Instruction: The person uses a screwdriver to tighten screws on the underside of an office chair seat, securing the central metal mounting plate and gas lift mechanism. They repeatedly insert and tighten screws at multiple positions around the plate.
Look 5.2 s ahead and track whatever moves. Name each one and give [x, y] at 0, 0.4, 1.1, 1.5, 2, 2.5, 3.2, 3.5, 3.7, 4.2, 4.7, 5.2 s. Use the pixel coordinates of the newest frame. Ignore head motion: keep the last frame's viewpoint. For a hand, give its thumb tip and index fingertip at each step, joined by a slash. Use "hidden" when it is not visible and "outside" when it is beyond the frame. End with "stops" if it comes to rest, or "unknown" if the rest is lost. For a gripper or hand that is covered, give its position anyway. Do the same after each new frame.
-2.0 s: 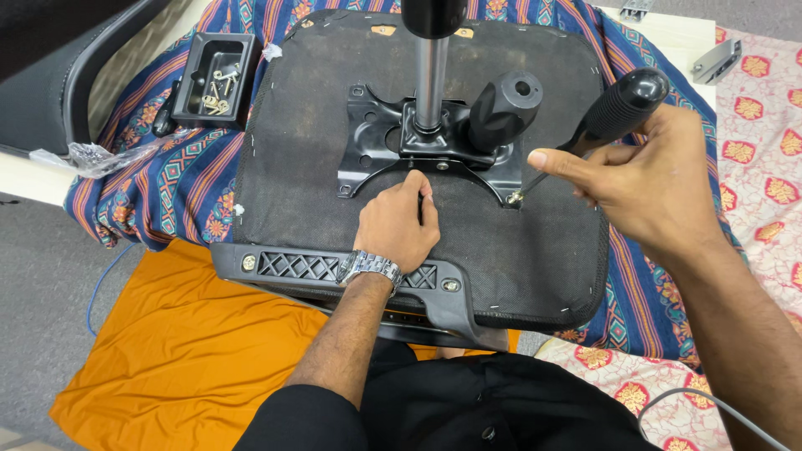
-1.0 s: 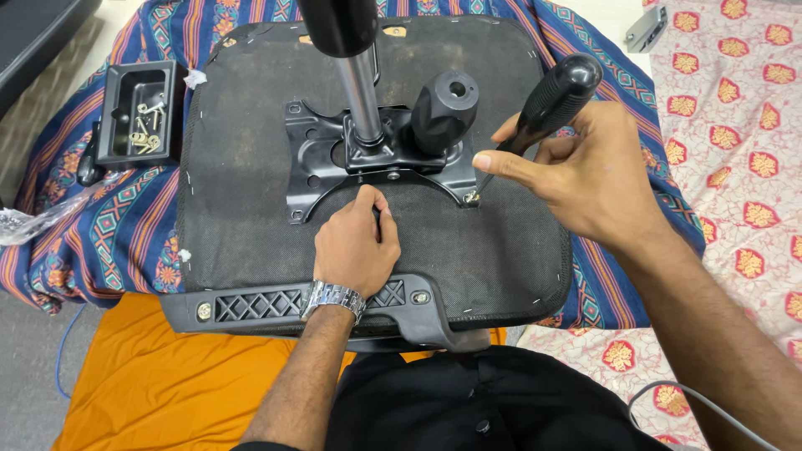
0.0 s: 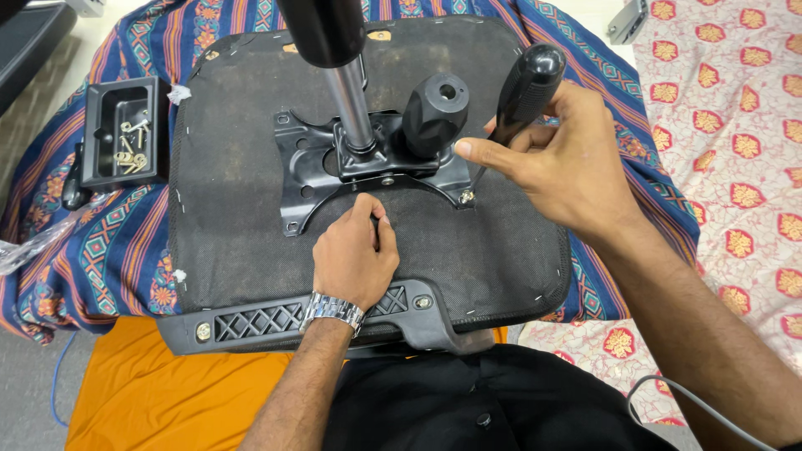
black-handled screwdriver: [516, 110] [531, 97] [524, 114] [514, 102] [506, 110] [488, 110] [501, 110] [497, 112] [493, 110] [504, 113] [501, 114] [498, 119]
left hand: [386, 222]/[380, 221] [389, 222]/[380, 222] [396, 230]/[391, 230] [451, 173]/[440, 183] [530, 125]/[511, 70] [520, 81]/[510, 55] [516, 84]/[536, 32] [513, 104]/[527, 63] [523, 115]/[495, 63] [513, 105]/[502, 80] [499, 82]/[514, 68] [500, 97]/[496, 81]
right hand: [466, 149]/[498, 144] [488, 140]/[491, 123] [463, 147]/[486, 149] [479, 152]/[479, 137] [469, 171]/[492, 143] [467, 167]/[486, 143] [472, 160]/[480, 149] [469, 167]/[472, 155] [476, 164]/[492, 157] [477, 174]/[492, 153] [479, 168]/[476, 144] [468, 174]/[488, 145]

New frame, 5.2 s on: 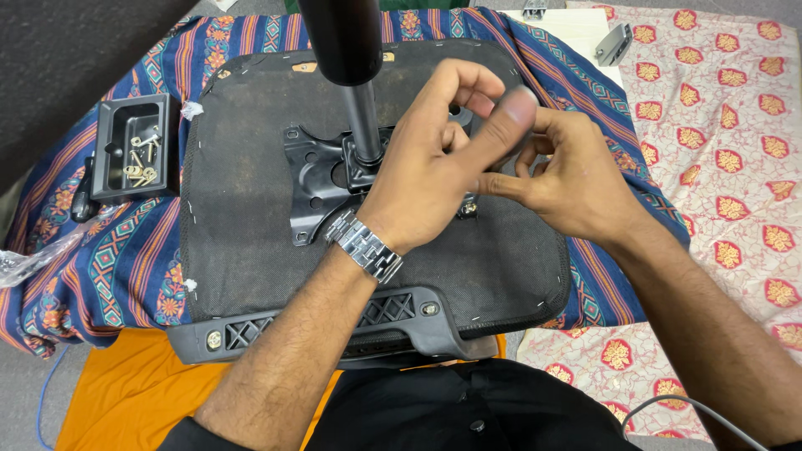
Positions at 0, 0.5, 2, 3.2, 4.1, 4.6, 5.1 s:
black-handled screwdriver: [506, 133] [509, 135] [508, 121] [495, 122] [490, 122] [503, 123] [492, 117]
left hand: [512, 112]/[505, 98] [524, 119]/[519, 102] [502, 111]/[508, 91] [496, 111]/[501, 78] [516, 130]/[481, 77] [518, 116]/[507, 95] [502, 128]/[491, 87]
right hand: [477, 184]/[495, 158] [475, 183]/[493, 155] [477, 172]/[477, 159] [474, 172]/[478, 164] [469, 171]/[480, 150] [479, 177]/[477, 138] [476, 172]/[478, 164]

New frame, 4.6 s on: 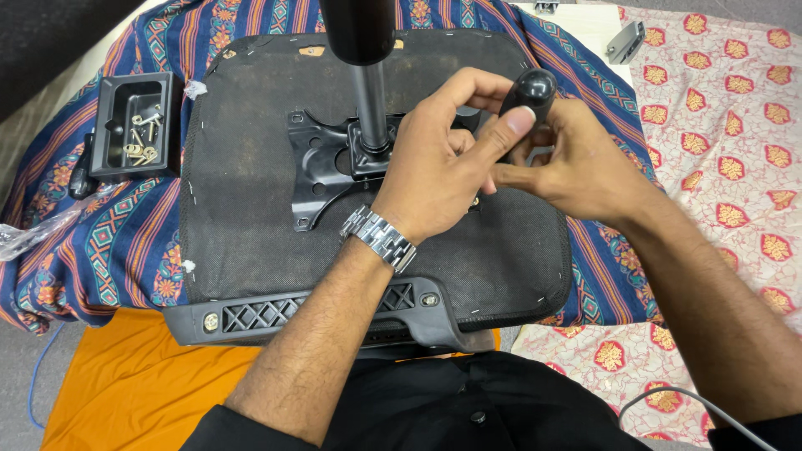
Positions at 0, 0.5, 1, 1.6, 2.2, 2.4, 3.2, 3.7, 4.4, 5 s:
black-handled screwdriver: [518, 118] [507, 111] [502, 122] [499, 124] [500, 130] [501, 139] [482, 138] [502, 138] [509, 128] [513, 133]
left hand: [536, 110]/[523, 88] [518, 121]/[508, 80] [527, 131]/[491, 95] [514, 134]/[494, 82] [516, 151]/[499, 118] [520, 166]/[484, 132] [511, 154]/[479, 111] [523, 150]/[504, 119] [503, 133]/[500, 104] [542, 150]/[509, 115]
right hand: [489, 172]/[489, 132] [486, 167]/[488, 159] [487, 169]/[502, 146] [481, 172]/[475, 137] [478, 191]/[474, 164] [479, 176]/[487, 159] [470, 175]/[488, 150] [479, 181]/[493, 143] [481, 176]/[498, 156] [489, 161]/[511, 151]

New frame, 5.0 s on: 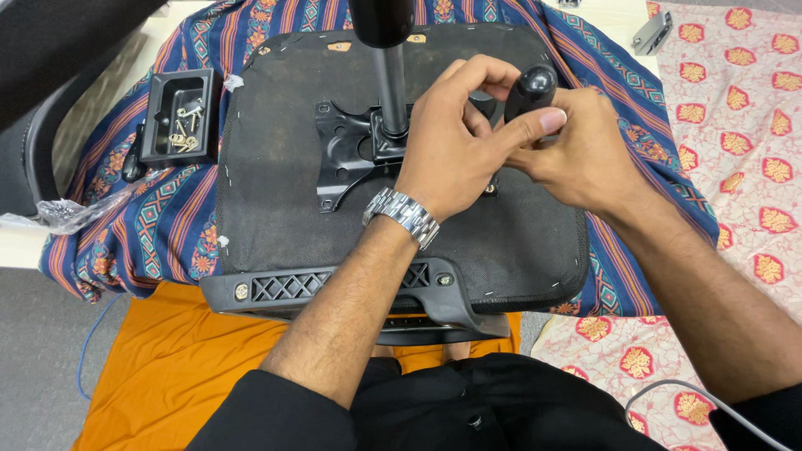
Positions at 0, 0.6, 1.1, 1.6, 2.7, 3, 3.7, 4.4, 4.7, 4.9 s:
black-handled screwdriver: [524, 110] [525, 102] [519, 100] [516, 107] [511, 101] [516, 105] [542, 102] [527, 107] [539, 114] [554, 108]
left hand: [549, 122]/[519, 91] [540, 106]/[535, 63] [537, 110]/[523, 61] [541, 116]/[508, 78] [527, 100]/[515, 66] [533, 108]/[507, 70] [463, 217]/[456, 212] [457, 227]/[445, 227] stops
right hand: [501, 142]/[523, 131] [508, 151]/[502, 133] [496, 144]/[498, 129] [489, 146]/[503, 133] [497, 152]/[500, 140] [497, 155]/[508, 142] [492, 135]/[518, 126] [500, 158]/[519, 132] [501, 154]/[518, 134] [511, 151]/[525, 134]

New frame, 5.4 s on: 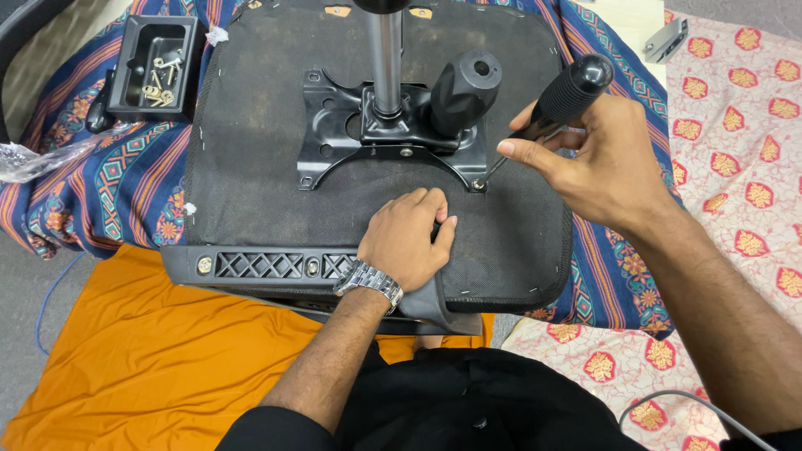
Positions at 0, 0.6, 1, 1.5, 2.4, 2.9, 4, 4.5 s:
black-handled screwdriver: [555, 110] [556, 111] [544, 107] [558, 104] [545, 110] [533, 121] [522, 104] [536, 109]
left hand: [451, 221]/[436, 221] [453, 218]/[435, 219] [450, 218]/[434, 220] [450, 217]/[432, 221] [450, 216]/[433, 220] [449, 217]/[432, 221] [549, 132]/[523, 60] [551, 147]/[527, 95]
right hand: [505, 149]/[521, 129] [507, 151]/[522, 134] [503, 154]/[514, 133] [514, 146]/[517, 123] [539, 104]/[547, 75] [544, 124]/[584, 93] [526, 86]/[574, 55] [516, 117]/[548, 85]

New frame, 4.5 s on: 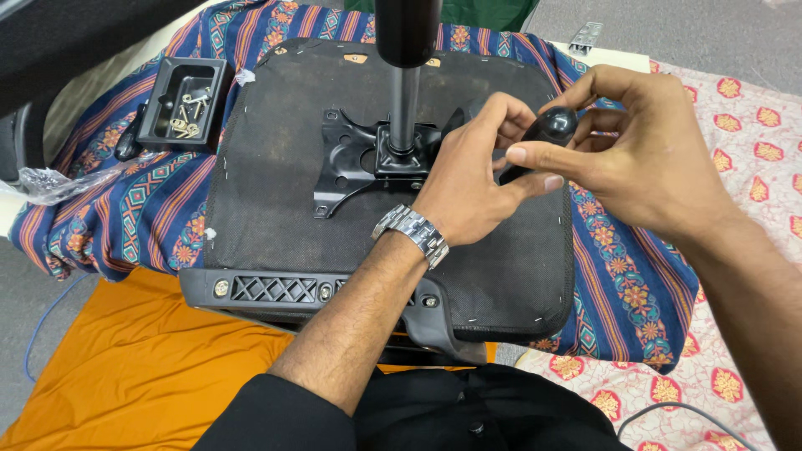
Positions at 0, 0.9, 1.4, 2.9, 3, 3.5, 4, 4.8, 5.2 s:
black-handled screwdriver: [536, 145] [539, 154] [536, 154] [544, 154] [549, 156] [530, 166] [520, 160] [531, 160] [525, 158]
left hand: [550, 180]/[528, 133] [534, 196]/[520, 162] [531, 196]/[517, 169] [372, 229]/[355, 241] [371, 230]/[354, 242] [370, 232]/[354, 248] stops
right hand: [518, 152]/[547, 125] [507, 163]/[553, 140] [508, 172]/[554, 148] [541, 173]/[548, 117] [560, 175]/[580, 129] [536, 184]/[535, 133] [511, 162]/[561, 138] [516, 147]/[557, 132] [525, 170]/[535, 132]

